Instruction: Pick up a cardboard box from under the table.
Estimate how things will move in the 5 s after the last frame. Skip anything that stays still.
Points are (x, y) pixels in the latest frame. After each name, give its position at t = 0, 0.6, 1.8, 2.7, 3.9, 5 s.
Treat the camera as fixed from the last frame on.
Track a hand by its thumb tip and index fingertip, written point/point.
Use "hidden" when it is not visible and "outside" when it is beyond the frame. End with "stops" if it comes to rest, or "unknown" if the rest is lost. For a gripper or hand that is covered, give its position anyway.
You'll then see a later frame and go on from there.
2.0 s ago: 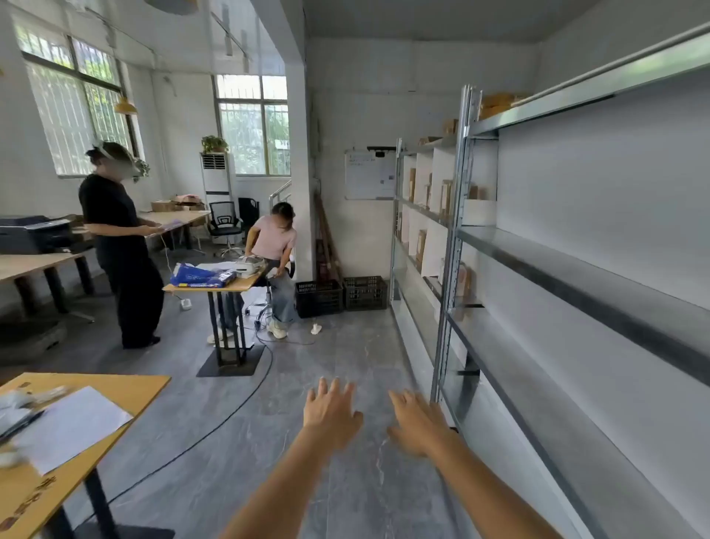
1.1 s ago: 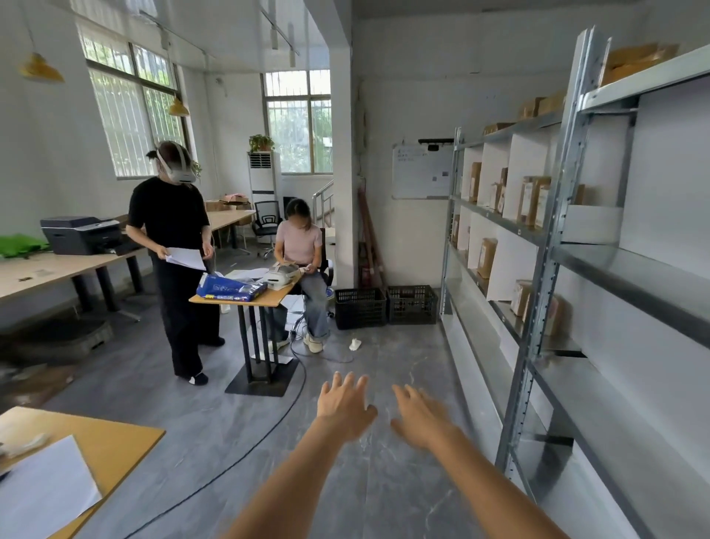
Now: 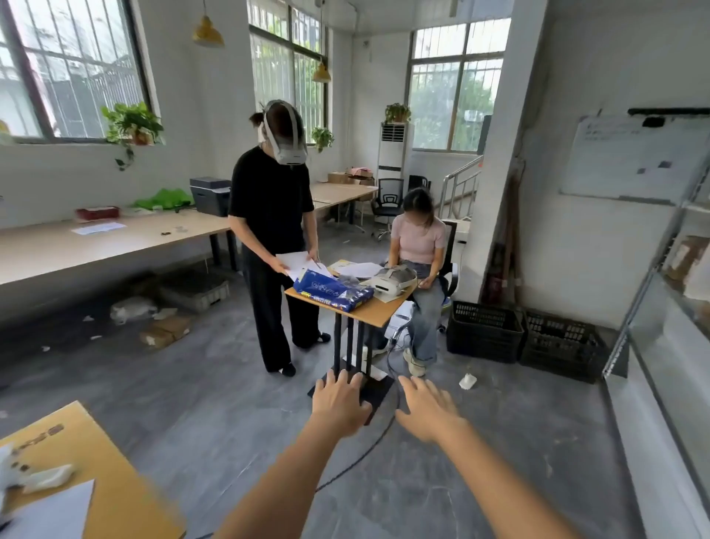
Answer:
narrow taped cardboard box: (156, 337) (156, 337) (156, 337) (156, 337) (156, 336) (151, 323)
left hand: (367, 399)/(359, 372) (272, 313)/(262, 302) (186, 256)/(177, 253) (147, 250)/(141, 252) (152, 329)/(146, 332) (147, 316)/(139, 320)
right hand: (395, 409)/(400, 373) (300, 311)/(298, 294) (195, 258)/(192, 251) (161, 247)/(159, 245) (157, 328)/(159, 328) (154, 317)/(158, 315)

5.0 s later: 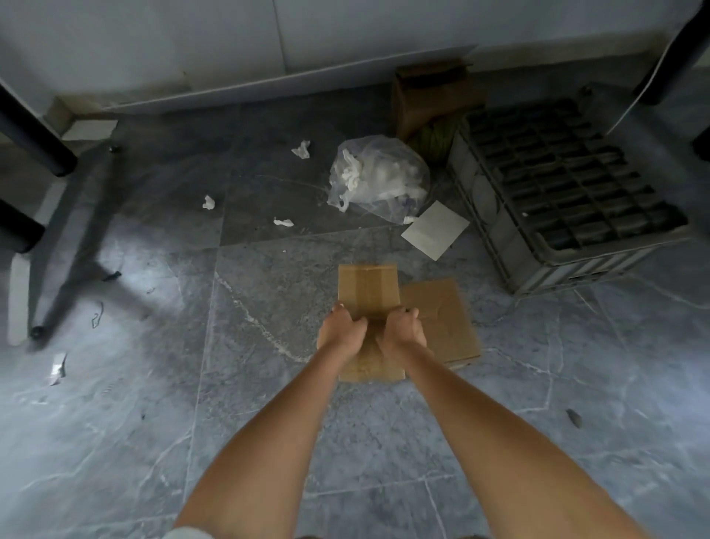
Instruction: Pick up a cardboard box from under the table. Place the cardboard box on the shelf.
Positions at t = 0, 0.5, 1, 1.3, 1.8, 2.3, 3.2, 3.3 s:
narrow taped cardboard box: (371, 321) (460, 323) hidden hidden hidden hidden hidden hidden
left hand: (361, 318)/(338, 305) (436, 285)/(372, 280) unknown
right hand: (382, 331)/(402, 313) (588, 304)/(547, 277) unknown

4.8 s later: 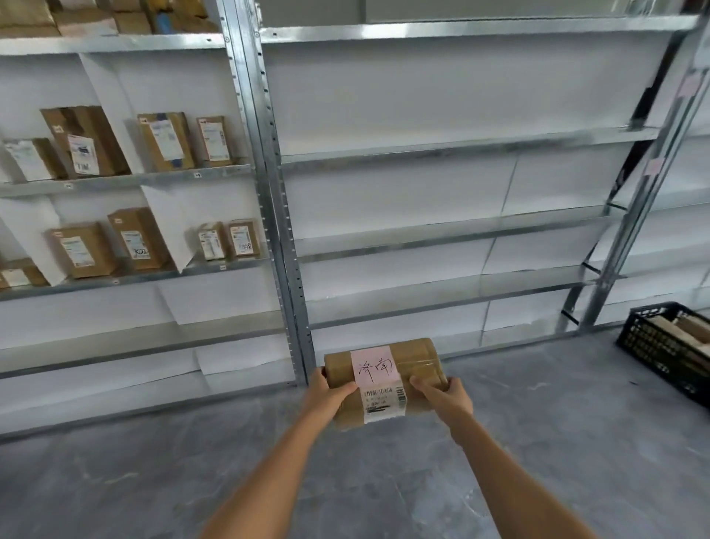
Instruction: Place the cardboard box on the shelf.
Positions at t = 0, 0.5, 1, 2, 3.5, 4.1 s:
narrow taped cardboard box: (384, 382) (432, 291) (499, 246) (696, 226) (704, 108) (642, 113)
left hand: (358, 384)/(335, 372) (417, 308)/(408, 289) (489, 268)/(481, 249) (670, 243)/(659, 226) (681, 116)/(666, 109) (619, 120)/(607, 116)
right hand: (410, 379)/(432, 382) (441, 320)/(476, 301) (512, 279)/(553, 262) (708, 252)/outside (709, 115)/outside (642, 119)/(643, 113)

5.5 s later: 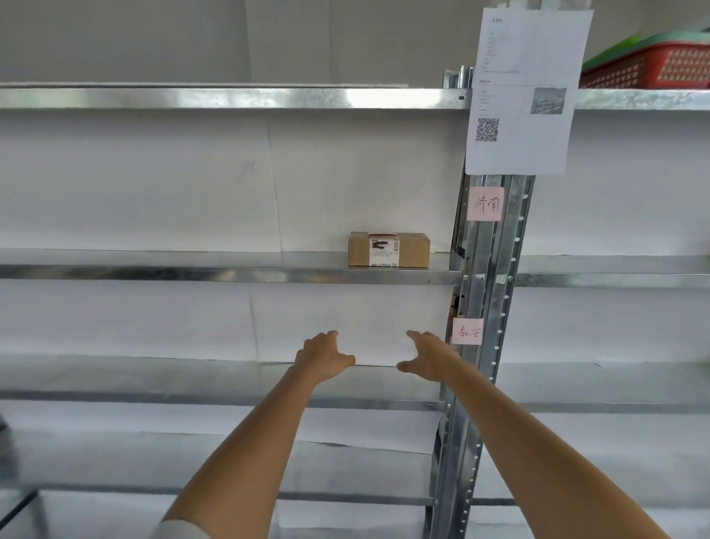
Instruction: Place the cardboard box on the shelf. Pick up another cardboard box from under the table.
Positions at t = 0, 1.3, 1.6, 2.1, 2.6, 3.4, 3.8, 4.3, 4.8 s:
left hand: (352, 358)/(334, 330) outside outside unknown
right hand: (396, 364)/(409, 329) outside/(3, 360) outside outside unknown

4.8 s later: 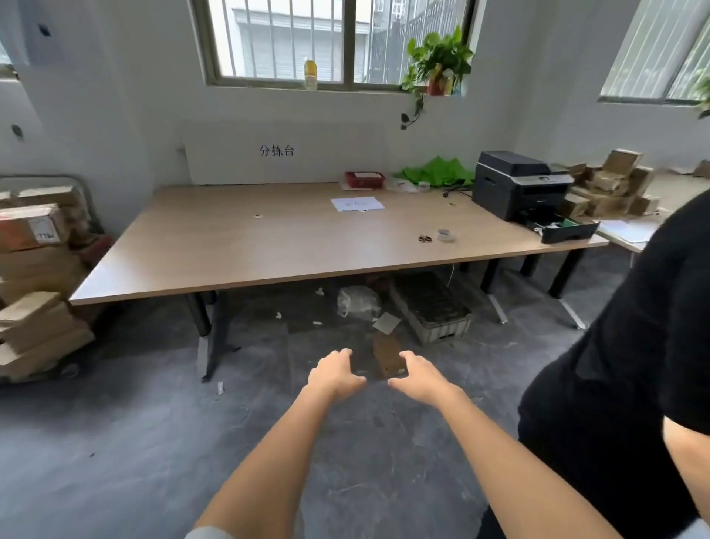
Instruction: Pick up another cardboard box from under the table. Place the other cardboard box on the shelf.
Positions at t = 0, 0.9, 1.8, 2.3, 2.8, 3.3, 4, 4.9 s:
wider brown cardboard box: (389, 355) (389, 355) (390, 354) (390, 364) (399, 342) (418, 324) (419, 314) (482, 414)
left hand: (363, 376)/(348, 351) (379, 274)/(372, 268) (388, 346)/(381, 343) (387, 353)/(378, 351) (394, 326)/(383, 322) (412, 297)/(405, 296) (410, 278)/(404, 277) (468, 375)/(485, 360)
right hand: (388, 379)/(402, 353) (393, 274)/(400, 269) (396, 344)/(402, 338) (397, 350)/(402, 350) (408, 325)/(411, 327) (438, 299)/(434, 301) (426, 290)/(428, 309) (484, 406)/(480, 403)

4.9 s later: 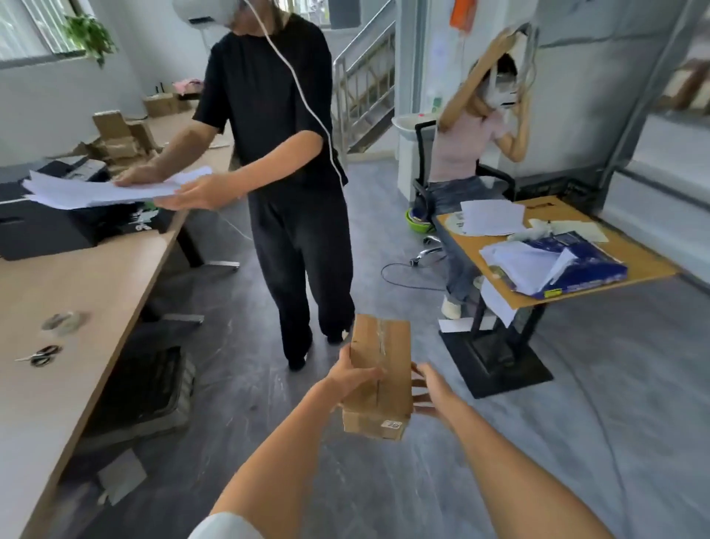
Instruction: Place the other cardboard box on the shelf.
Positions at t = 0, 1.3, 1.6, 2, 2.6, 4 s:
wider brown cardboard box: (377, 376) outside outside outside outside hidden
left hand: (387, 369)/(355, 347) outside outside outside outside unknown
right hand: (415, 367)/(403, 371) outside outside outside outside unknown

